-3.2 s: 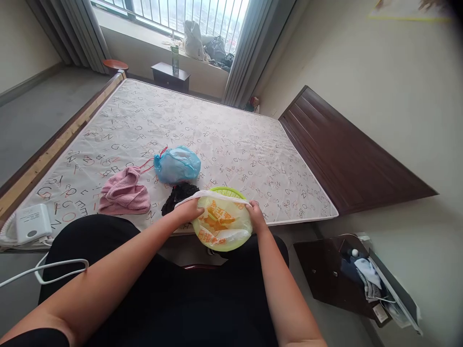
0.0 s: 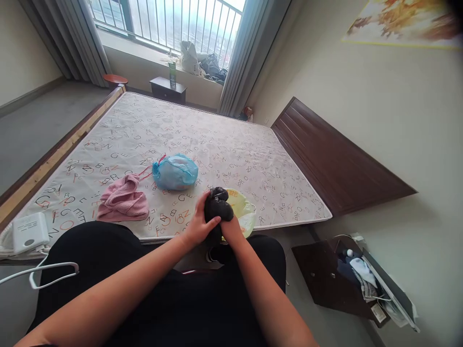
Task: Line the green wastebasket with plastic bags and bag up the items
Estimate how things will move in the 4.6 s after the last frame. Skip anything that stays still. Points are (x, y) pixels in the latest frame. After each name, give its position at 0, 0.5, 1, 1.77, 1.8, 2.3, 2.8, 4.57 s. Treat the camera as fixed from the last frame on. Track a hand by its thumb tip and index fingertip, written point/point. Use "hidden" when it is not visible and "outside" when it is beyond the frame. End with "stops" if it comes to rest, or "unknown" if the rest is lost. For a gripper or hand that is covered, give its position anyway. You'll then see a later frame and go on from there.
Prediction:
green plastic wastebasket: (237, 214) (237, 214) (237, 214) (237, 214) (237, 214) (237, 214) (237, 214) (210, 229)
white plastic bag with orange print: (239, 212) (239, 212) (239, 212) (239, 212) (239, 212) (239, 212) (224, 206) (211, 212)
black plastic bag: (218, 206) (211, 208) (194, 212) (204, 213) (204, 213) (192, 214) (227, 222) hidden
left hand: (219, 216)/(212, 196) (215, 212)/(218, 211) (198, 198)/(203, 205) (207, 209)/(214, 201) (205, 208)/(213, 199) (199, 200)/(210, 200) (220, 222)/(222, 213) (180, 170)/(180, 160)
right hand: (214, 212)/(213, 206) (207, 218)/(206, 210) (199, 212)/(196, 214) (208, 213)/(205, 211) (209, 211)/(207, 210) (193, 217)/(193, 215) (231, 223)/(227, 211) (232, 215)/(234, 217)

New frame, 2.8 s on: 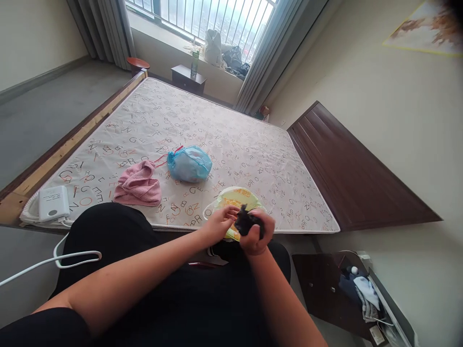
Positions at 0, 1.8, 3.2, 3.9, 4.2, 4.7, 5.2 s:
green plastic wastebasket: (239, 210) (220, 226) (230, 201) stops
white plastic bag with orange print: (236, 204) (224, 209) (221, 212) (227, 208) (231, 207) (228, 205) (220, 215)
left hand: (236, 220)/(238, 212) (204, 164)/(203, 153) (237, 207)/(244, 190) (240, 210)/(247, 209) (238, 198)/(241, 200) (237, 202)/(231, 200) (227, 209)/(227, 208)
right hand: (250, 224)/(247, 212) (242, 215)/(244, 217) (234, 196)/(232, 197) (243, 197)/(239, 196) (246, 198)/(247, 199) (230, 208)/(230, 207) (229, 212)/(233, 193)

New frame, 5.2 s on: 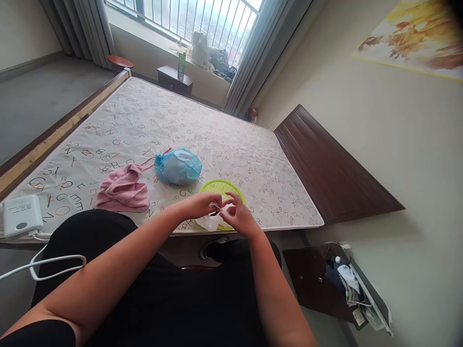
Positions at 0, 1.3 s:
white plastic bag with orange print: (212, 217) (225, 206)
left hand: (219, 210)/(219, 210) (209, 221)/(203, 227)
right hand: (221, 213)/(225, 194) (265, 184)/(267, 187)

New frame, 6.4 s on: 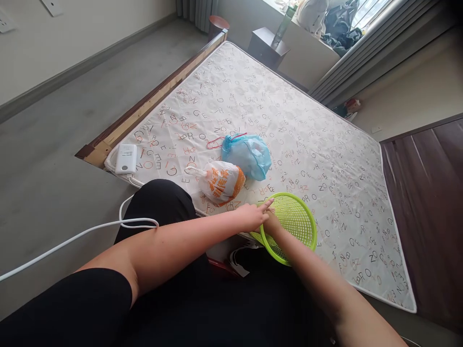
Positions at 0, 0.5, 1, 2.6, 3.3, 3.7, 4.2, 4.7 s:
green plastic wastebasket: (289, 228) (289, 229) (289, 228) (311, 246) stops
white plastic bag with orange print: (221, 183) (221, 183) (221, 183) (223, 186) (226, 194) (226, 194) (226, 194) (222, 197)
pink cloth: hidden hidden (298, 212) (194, 152) stops
left hand: (260, 231)/(261, 220) (260, 229)/(264, 218) (265, 236)/(285, 207) (219, 174)/(215, 167) (220, 225)/(216, 218) (224, 231)/(226, 213) (222, 175)/(218, 160) (216, 191)/(212, 191)

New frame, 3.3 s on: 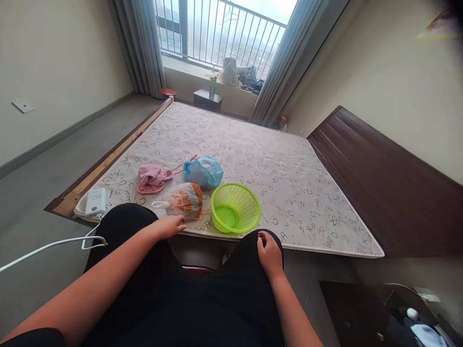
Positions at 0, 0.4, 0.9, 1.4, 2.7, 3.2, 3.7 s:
white plastic bag with orange print: (184, 201) (184, 201) (184, 201) (182, 204) (191, 215) (190, 224) (188, 218)
left hand: (185, 227)/(184, 225) (190, 232)/(193, 219) (177, 187)/(173, 178) (176, 200)/(173, 202) (170, 200)/(171, 202) (180, 216)/(187, 209) unknown
right hand: (260, 238)/(258, 234) (263, 229)/(266, 222) (258, 226)/(264, 218) (199, 236)/(194, 228) (211, 211)/(213, 197) (201, 217)/(200, 211) (222, 205)/(224, 204)

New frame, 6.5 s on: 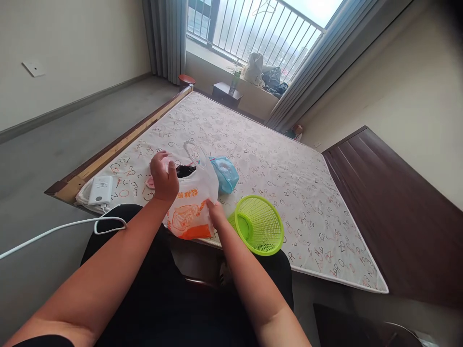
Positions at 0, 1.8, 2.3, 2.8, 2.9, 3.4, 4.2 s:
white plastic bag with orange print: (191, 202) (186, 192) stops
blue bag with red drawstring: (226, 174) (243, 219) (227, 228) (225, 225) (224, 228) (221, 230) (217, 232)
left hand: (174, 164)/(171, 156) (225, 195)/(221, 200) (228, 212)/(227, 208) (228, 208)/(232, 199) (224, 202)/(227, 195) (221, 201)/(222, 195) (222, 198)/(222, 195)
right hand: (207, 199)/(206, 199) (298, 268)/(285, 267) (245, 224)/(245, 206) (237, 213)/(233, 206) (228, 214)/(228, 214) (239, 209)/(238, 212) (254, 207)/(251, 207)

